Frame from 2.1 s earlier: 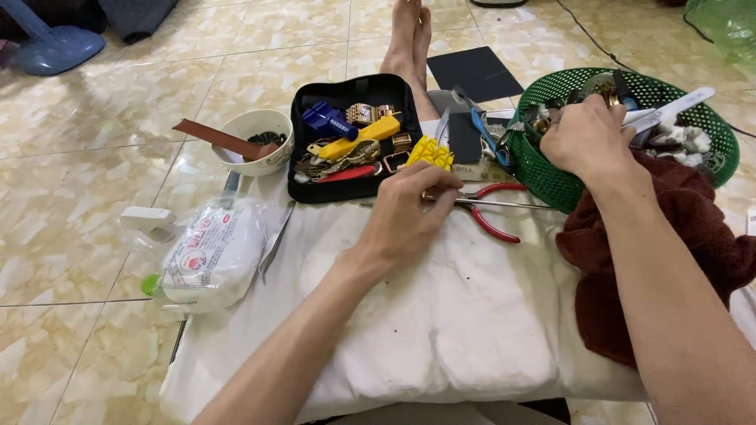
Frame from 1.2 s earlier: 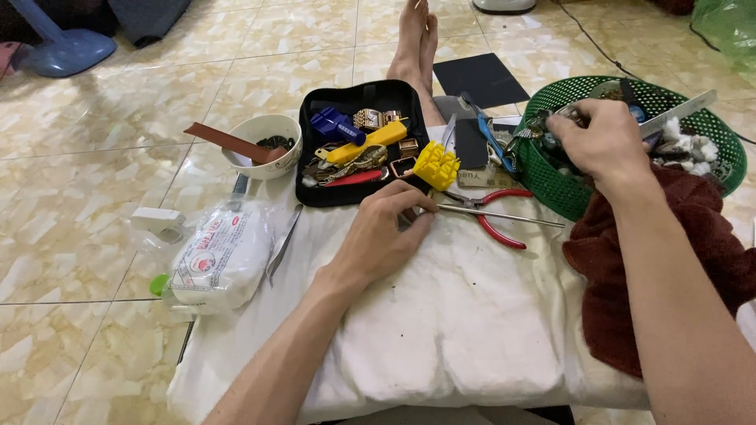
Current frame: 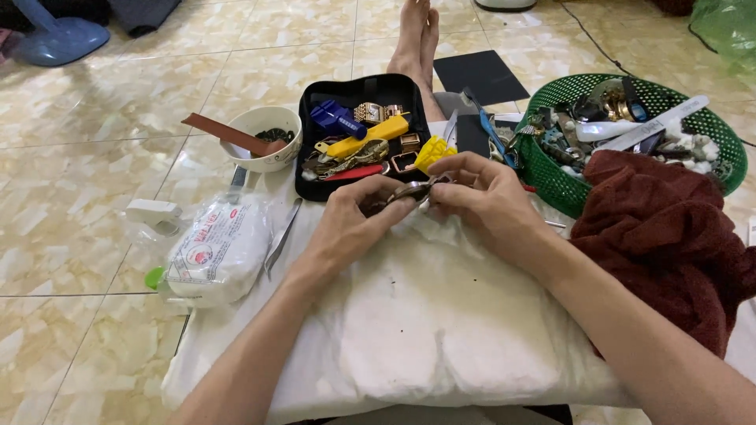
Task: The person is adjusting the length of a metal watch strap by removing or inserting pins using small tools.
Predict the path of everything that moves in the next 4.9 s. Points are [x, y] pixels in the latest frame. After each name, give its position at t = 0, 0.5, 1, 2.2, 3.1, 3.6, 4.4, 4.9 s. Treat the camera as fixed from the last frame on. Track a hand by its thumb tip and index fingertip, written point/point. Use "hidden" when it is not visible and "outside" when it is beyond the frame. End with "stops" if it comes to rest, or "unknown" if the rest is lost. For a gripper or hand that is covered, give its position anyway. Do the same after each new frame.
silver metal-strap wristwatch: [411, 191] [406, 184] [401, 198] [407, 200] [409, 205] [407, 197] [406, 196] [408, 223]
left hand: [411, 206]/[411, 193] [399, 189]/[393, 184] [389, 184]/[387, 182] [396, 187]/[397, 188] [400, 192]/[399, 192] [397, 184]/[398, 185] [398, 192]/[388, 183] [418, 210]/[410, 195]
right hand: [433, 191]/[428, 171] [432, 188]/[431, 170] [431, 188]/[425, 181] [435, 182]/[433, 175] [426, 193]/[423, 193] [432, 189]/[426, 183] [430, 193]/[431, 178] [424, 193]/[432, 177]

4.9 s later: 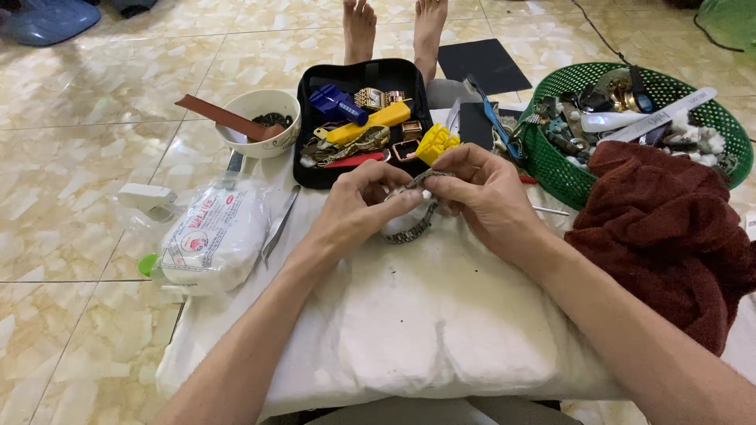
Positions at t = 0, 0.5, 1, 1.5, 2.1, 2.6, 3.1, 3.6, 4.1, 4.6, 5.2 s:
left hand: [421, 199]/[413, 184] [404, 181]/[411, 185] [400, 178]/[409, 184] [400, 186]/[411, 183] [425, 201]/[415, 188] [404, 180]/[410, 179] [389, 174]/[396, 175] [403, 180]/[407, 185] [396, 176]/[402, 191] [408, 188]/[407, 187] [409, 197]/[402, 187]
right hand: [427, 182]/[436, 166] [427, 187]/[434, 162] [433, 183]/[436, 160] [432, 183]/[439, 165] [427, 188]/[428, 173] [426, 185]/[432, 163] [429, 190]/[435, 159] [431, 189]/[436, 162] [431, 175]/[429, 165] [421, 197]/[423, 174] [431, 189]/[425, 162]

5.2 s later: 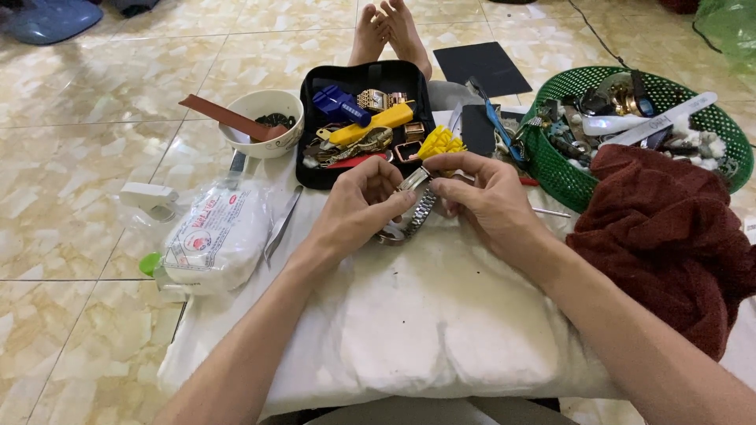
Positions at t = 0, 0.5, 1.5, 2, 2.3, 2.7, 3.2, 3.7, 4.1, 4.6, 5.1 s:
silver metal-strap wristwatch: [410, 208] [405, 211] [396, 218] [398, 220] [396, 220] [395, 221] [410, 219] [408, 221] [416, 215] [426, 213] [426, 212]
left hand: [412, 198]/[405, 187] [404, 193]/[403, 185] [404, 184]/[406, 182] [410, 192]/[416, 168] [405, 184]/[410, 178] [400, 183]/[404, 182] [400, 186]/[402, 179] [406, 188]/[419, 179] [407, 178]/[415, 172] [406, 180]/[419, 175] [404, 183]/[419, 180]
right hand: [434, 190]/[428, 163] [432, 182]/[431, 156] [430, 185]/[426, 167] [430, 187]/[433, 173] [427, 190]/[428, 173] [421, 194]/[427, 175] [429, 187]/[436, 172] [434, 184]/[437, 171] [425, 199]/[428, 176] [429, 185]/[425, 180] [430, 186]/[428, 172]

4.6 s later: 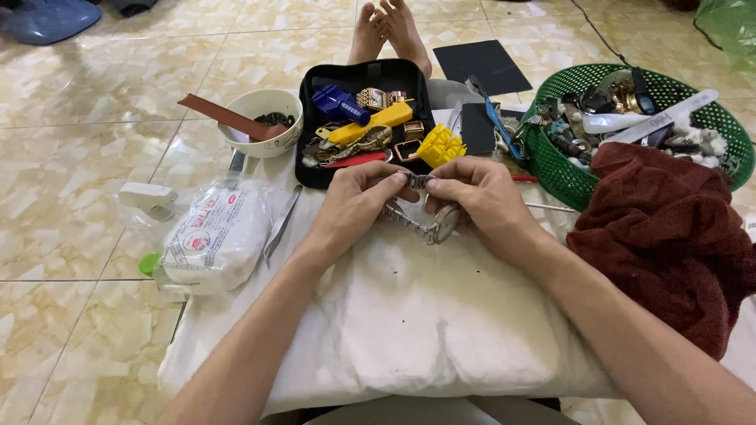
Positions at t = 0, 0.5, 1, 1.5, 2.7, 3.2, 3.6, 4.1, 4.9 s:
silver metal-strap wristwatch: [425, 213] [425, 212] [425, 215] [427, 216] [442, 234] [444, 235] [442, 233] [427, 223] [408, 219]
red-handled pliers: [523, 178] [523, 178] [523, 178] [523, 178] [523, 178] [523, 178] [523, 178] [468, 184] [428, 190]
thin metal rod with white tip: [545, 205] [545, 205] [545, 205] [545, 205] [458, 182] [456, 183] [482, 139] [499, 162] [499, 162]
left hand: [406, 179]/[418, 174] [403, 182]/[419, 179] [404, 182]/[418, 178] [401, 170]/[414, 178] [441, 237]/[429, 202] [423, 210]/[413, 206] [444, 235]/[429, 200] [412, 213]/[403, 199] [384, 186]/[400, 172]
right hand: [429, 184]/[425, 179] [430, 185]/[428, 171] [426, 183]/[422, 174] [428, 188]/[422, 180] [475, 192]/[477, 189] [471, 187]/[474, 187] [505, 155]/[483, 147] [456, 189]/[454, 175] [433, 199]/[425, 179]

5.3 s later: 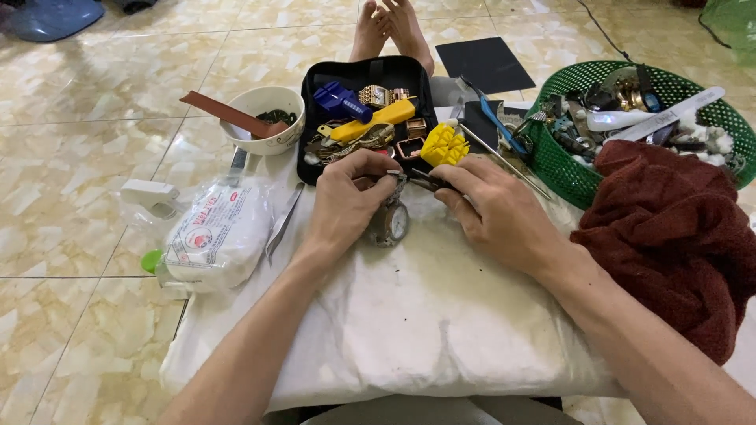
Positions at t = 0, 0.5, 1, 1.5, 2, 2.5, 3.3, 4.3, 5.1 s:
silver metal-strap wristwatch: [392, 215] [396, 215] [393, 215] [393, 214] [393, 214] [400, 209] [406, 204] [418, 210] [407, 189]
left hand: [390, 182]/[401, 165] [397, 182]/[403, 165] [396, 186]/[405, 176] [396, 186]/[405, 179] [393, 186]/[402, 173] [387, 195]/[398, 158] [405, 174]/[407, 139] [409, 197]/[408, 155] [406, 163]/[398, 142]

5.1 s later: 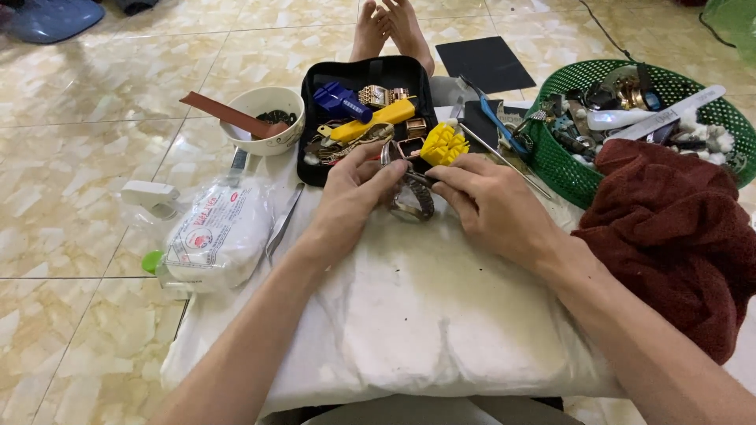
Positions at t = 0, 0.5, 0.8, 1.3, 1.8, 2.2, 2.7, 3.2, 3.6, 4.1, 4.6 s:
silver metal-strap wristwatch: [406, 189] [402, 188] [402, 188] [399, 186] [408, 181] [410, 166] [425, 183] [407, 169] [410, 177] [406, 181] [405, 167]
red-handled pliers: [425, 181] [418, 183] [416, 180] [428, 182] [433, 176] [441, 174] [435, 174] [433, 173] [437, 174] [452, 204] [450, 200]
left hand: [406, 163]/[398, 143] [402, 195]/[400, 153] [403, 188]/[399, 162] [405, 181]/[412, 167] [393, 151]/[396, 153] [405, 152]/[387, 115] [437, 193]/[411, 165] [384, 151]/[398, 136] [401, 171]/[387, 122] [397, 149]/[395, 147] [415, 166]/[413, 163]
right hand: [441, 186]/[429, 175] [432, 192]/[423, 183] [428, 196]/[424, 184] [433, 193]/[435, 184] [438, 178]/[435, 177] [445, 170]/[441, 176] [441, 175]/[435, 173] [440, 176]/[435, 175] [446, 178]/[441, 187] [433, 188]/[430, 201] [430, 186]/[427, 194]

